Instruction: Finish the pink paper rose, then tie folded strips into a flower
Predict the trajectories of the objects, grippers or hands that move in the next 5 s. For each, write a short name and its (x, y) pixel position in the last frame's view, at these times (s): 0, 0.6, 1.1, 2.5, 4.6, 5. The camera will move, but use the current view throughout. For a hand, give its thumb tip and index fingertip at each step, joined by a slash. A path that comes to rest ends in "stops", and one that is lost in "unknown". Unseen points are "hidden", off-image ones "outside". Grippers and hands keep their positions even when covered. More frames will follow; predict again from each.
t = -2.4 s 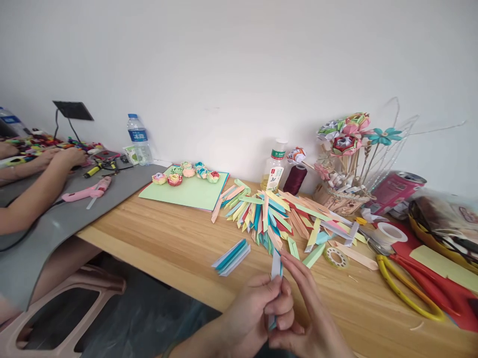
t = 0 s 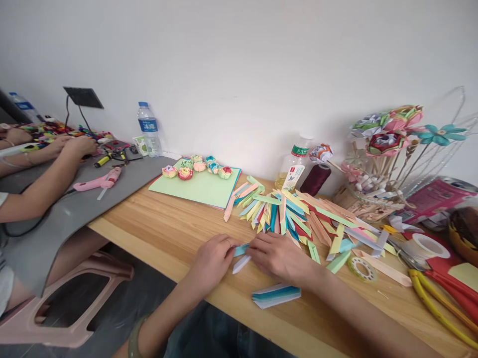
stack of blue and white folded paper strips: (241, 257) (247, 249) (245, 246) (241, 239) (244, 242) (244, 242)
left hand: (232, 247)/(241, 248) (229, 245)/(236, 247) (229, 244)/(235, 246) (230, 244)/(237, 242) (275, 205)/(282, 201) (272, 200)/(279, 197)
right hand: (255, 255)/(250, 255) (268, 251)/(255, 250) (258, 246)/(249, 247) (263, 218)/(261, 224) unknown

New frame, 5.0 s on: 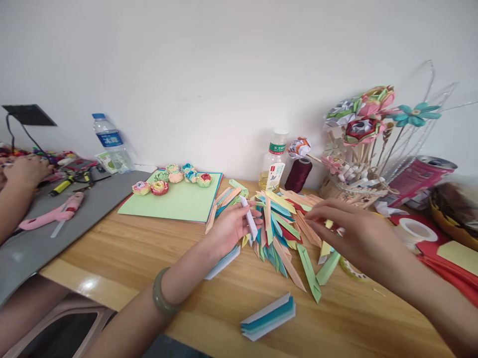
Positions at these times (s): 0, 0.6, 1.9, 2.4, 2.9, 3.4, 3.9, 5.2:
bunch of white and blue folded paper strips: (249, 218) (249, 219) (251, 222) (252, 223) (252, 223) (260, 223) (256, 222) (236, 214)
teal folded paper strip: hidden hidden (283, 204) (292, 201) (301, 197) (265, 218) (259, 225) (238, 218)
left hand: (251, 209)/(257, 204) (250, 208)/(255, 204) (254, 212)/(261, 209) (256, 214)/(263, 210) (258, 213)/(264, 211) (262, 212)/(267, 207) (261, 212)/(265, 209) (237, 199)/(240, 200)
right hand: (303, 221)/(301, 223) (294, 216)/(296, 224) (304, 204)/(302, 209) (296, 226)/(303, 227) (309, 212)/(308, 209) (274, 234)/(262, 220) (268, 238)/(254, 222) (282, 221)/(286, 231)

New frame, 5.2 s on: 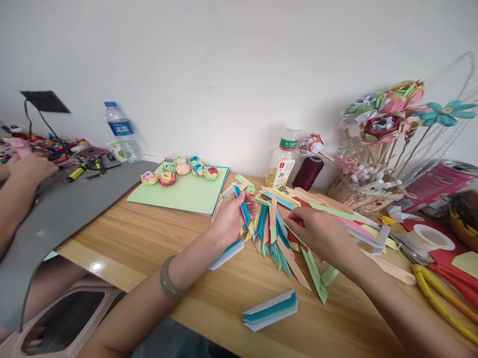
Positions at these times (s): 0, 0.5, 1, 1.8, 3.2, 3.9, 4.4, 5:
bunch of white and blue folded paper strips: (243, 208) (244, 209) (254, 213) (266, 208) (244, 203) (246, 204) (250, 206) (277, 222)
teal folded paper strip: (246, 212) (246, 213) (256, 216) hidden hidden hidden hidden hidden
light blue folded paper strip: hidden hidden (292, 195) (267, 205) (246, 205) (248, 206) (252, 208) hidden
white folded paper strip: hidden hidden hidden hidden hidden (328, 255) (333, 222) (280, 221)
left hand: (246, 193)/(248, 194) (248, 195)/(250, 195) (260, 199)/(263, 198) (274, 209)/(283, 208) (246, 189)/(252, 188) (248, 192)/(254, 190) (251, 195)/(258, 195) (282, 217)/(289, 216)
right hand: (290, 218)/(294, 229) (287, 224)/(290, 228) (286, 212)/(297, 223) (268, 231)/(272, 240) unknown

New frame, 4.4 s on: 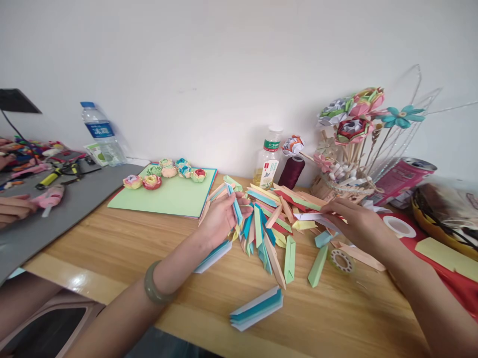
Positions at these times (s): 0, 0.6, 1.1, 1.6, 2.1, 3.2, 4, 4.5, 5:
stack of blue and white folded paper strips: (214, 257) (214, 257) (214, 257) (214, 257) (214, 257) (214, 257) (214, 257) (198, 261) (249, 206)
bunch of white and blue folded paper strips: (235, 206) (260, 220) (257, 226) (264, 233) (264, 235) (264, 235) (231, 207) (182, 223) (221, 203)
white folded paper strip: (314, 217) (264, 219) hidden hidden hidden hidden hidden hidden hidden
left hand: (236, 195)/(242, 194) (265, 215)/(272, 213) (266, 215)/(271, 219) (275, 226)/(276, 235) (277, 229)/(272, 238) (272, 241)/(269, 253) (237, 209)/(240, 221) (190, 216)/(201, 218) (224, 195)/(230, 191)
right hand: (325, 214)/(319, 215) (268, 233)/(272, 245) (261, 254)/(267, 219) (259, 263)/(263, 207) (258, 259)/(258, 209) (275, 237)/(268, 218) (259, 250)/(253, 250) (217, 248)/(218, 254) (252, 211)/(253, 218)

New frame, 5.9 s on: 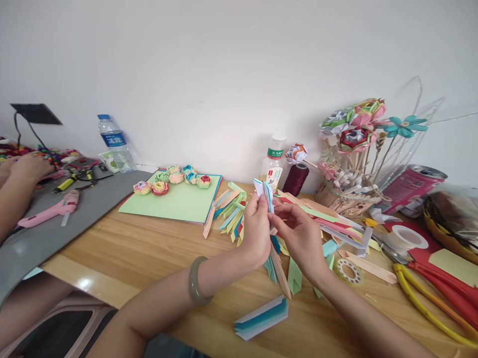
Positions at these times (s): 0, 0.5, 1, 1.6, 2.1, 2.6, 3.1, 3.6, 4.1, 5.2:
stack of blue and white folded paper strips: (261, 317) (261, 317) (261, 317) (261, 317) (261, 317) (261, 317) (261, 317) (261, 317) (261, 317) (273, 257)
stack of blue and white folded paper strips: (267, 199) (268, 206) (269, 199) (283, 213) (289, 223) (273, 217) (278, 215) (280, 214) (261, 204) (255, 200)
bunch of white and blue folded paper strips: (261, 195) (266, 202) (269, 198) (286, 212) (290, 222) (277, 215) (281, 214) (285, 212) (266, 201) (258, 198)
left hand: (269, 195)/(272, 198) (274, 197)/(280, 192) (279, 195)/(290, 197) (296, 205)/(297, 216) (296, 202)/(303, 230) (278, 183)/(290, 208) (283, 188)/(293, 212) (289, 192)/(294, 217) (275, 178)/(275, 201) (269, 177)/(270, 192)
right hand: (270, 215)/(271, 213) (277, 209)/(275, 206) (277, 213)/(275, 210) (296, 202)/(287, 180) (300, 208)/(289, 186) (273, 243)/(277, 184) (275, 235)/(277, 184) (276, 243)/(297, 176) (282, 226)/(295, 181) (287, 250)/(285, 261)

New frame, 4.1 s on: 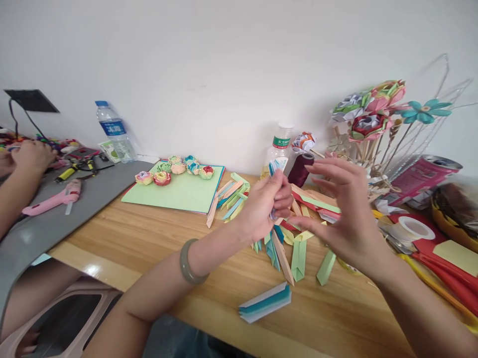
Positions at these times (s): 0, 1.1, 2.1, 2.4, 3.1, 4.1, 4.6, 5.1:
stack of blue and white folded paper strips: (265, 302) (280, 246) (282, 206) (282, 206) (283, 282) (291, 309) (293, 310) (282, 288)
stack of blue and white folded paper strips: (274, 189) (265, 187) (279, 206) (279, 207) (282, 281) (291, 308) (292, 309) (281, 287)
bunch of white and blue folded paper strips: (274, 189) (265, 187) (279, 206) (279, 207) (282, 281) (291, 308) (292, 309) (281, 287)
left hand: (285, 165)/(284, 189) (277, 165)/(277, 181) (288, 188)/(296, 196) (294, 193)/(308, 190) (310, 276)/(339, 288) (282, 326)/(289, 302) (278, 311)/(289, 297) (270, 280)/(278, 284)
right hand: (292, 215)/(307, 167) (295, 238)/(293, 250) (299, 209)/(294, 204) (298, 207)/(293, 204) (298, 281)/(291, 254) (301, 322)/(285, 289) (295, 330)/(289, 293) (307, 313)/(295, 300)

